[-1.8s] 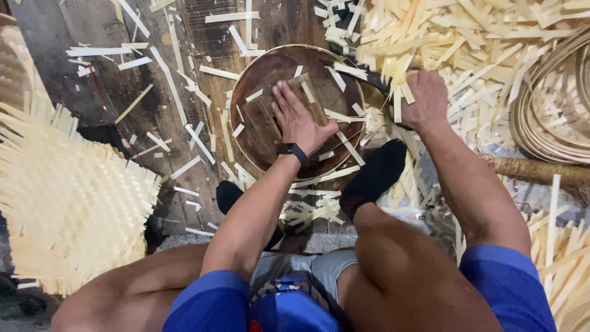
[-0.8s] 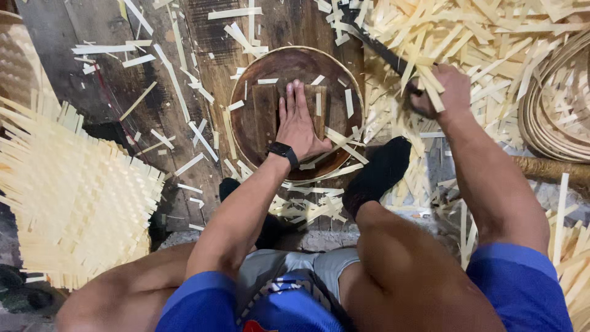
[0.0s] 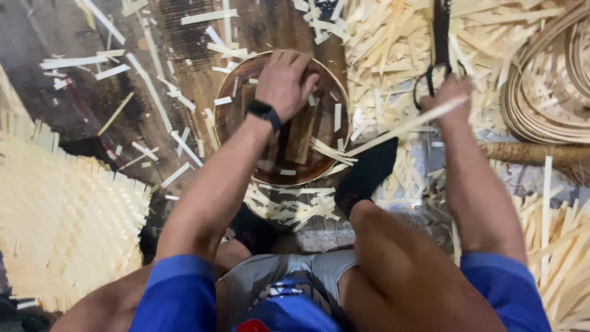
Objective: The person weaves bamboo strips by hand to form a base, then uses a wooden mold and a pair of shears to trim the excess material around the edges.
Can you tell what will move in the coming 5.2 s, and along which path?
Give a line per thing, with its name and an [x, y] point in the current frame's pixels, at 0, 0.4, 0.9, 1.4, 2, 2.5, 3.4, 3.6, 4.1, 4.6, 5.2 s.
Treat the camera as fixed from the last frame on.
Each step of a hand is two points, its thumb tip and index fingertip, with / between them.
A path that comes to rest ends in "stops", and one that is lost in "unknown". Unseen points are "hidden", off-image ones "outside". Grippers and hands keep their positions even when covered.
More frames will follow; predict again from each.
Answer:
round wooden mold: [282, 118] [289, 120] [292, 121] [283, 125] [277, 123] [282, 93] [277, 87] [277, 85] [284, 119] [312, 130] [262, 95]
round woven bamboo tray: [282, 120] [295, 121] [299, 123] [285, 129] [272, 128] [279, 99] [276, 90] [265, 93] [230, 82] [184, 54] hidden
left hand: [317, 79]/[309, 59] [341, 84]/[327, 71] [286, 52]/[276, 52] [249, 70]/[239, 65] [219, 135]/[219, 140] [275, 154]/[272, 156] [227, 110]/[224, 111] [233, 108]/[228, 109] [183, 103]/[186, 94] [219, 112]/[222, 108] [128, 164]/[105, 135]
right hand: [422, 92]/[438, 83] [346, 126]/[351, 126] [397, 99]/[409, 92] [351, 134]/[353, 129] [343, 133]/[348, 125] [349, 122]/[354, 121] [267, 126]/[276, 92] [258, 94]/[284, 61] [353, 113]/[346, 77] [416, 124]/[397, 87] [349, 50]/[332, 24]

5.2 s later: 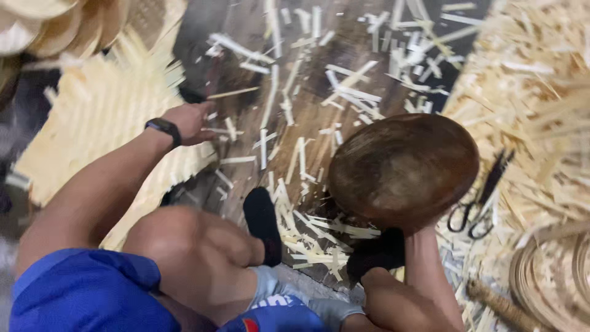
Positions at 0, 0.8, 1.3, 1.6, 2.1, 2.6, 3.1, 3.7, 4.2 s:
round wooden mold: [404, 171] [341, 167] [344, 159] [344, 159] hidden hidden hidden hidden hidden
square woven bamboo mat: [111, 129] [106, 160] [124, 92] [291, 90] [369, 136] [384, 139] [375, 145] [370, 150] [385, 130]
left hand: [218, 139]/[217, 108] [173, 193]/[154, 165] [101, 113]/[101, 115] [317, 135]/[320, 124] [347, 174]/[331, 147] [349, 167]/[325, 126] [348, 166]/[325, 127] [338, 199]/[367, 164] [353, 196]/[380, 164]
right hand: [451, 176]/[441, 152] [374, 214]/[363, 216] [412, 215]/[403, 217] [505, 212]/[487, 210] [421, 202]/[422, 210] [403, 193]/[435, 190] [398, 189]/[428, 184] [399, 182]/[432, 178] [560, 247]/[565, 252]

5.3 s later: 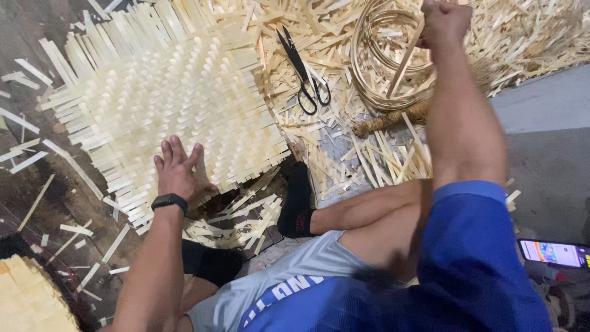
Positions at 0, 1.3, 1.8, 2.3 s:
thin bamboo hoop: [419, 41] [401, 44] [303, 62] [163, 128]
left hand: [216, 190]/[198, 144] [218, 188]/[200, 145] [144, 98]/[167, 85] [21, 161]/[58, 163]
right hand: [427, 4]/[425, 14] [377, 113]/[376, 105] [302, 107]/[290, 103] [225, 29]/[231, 56]

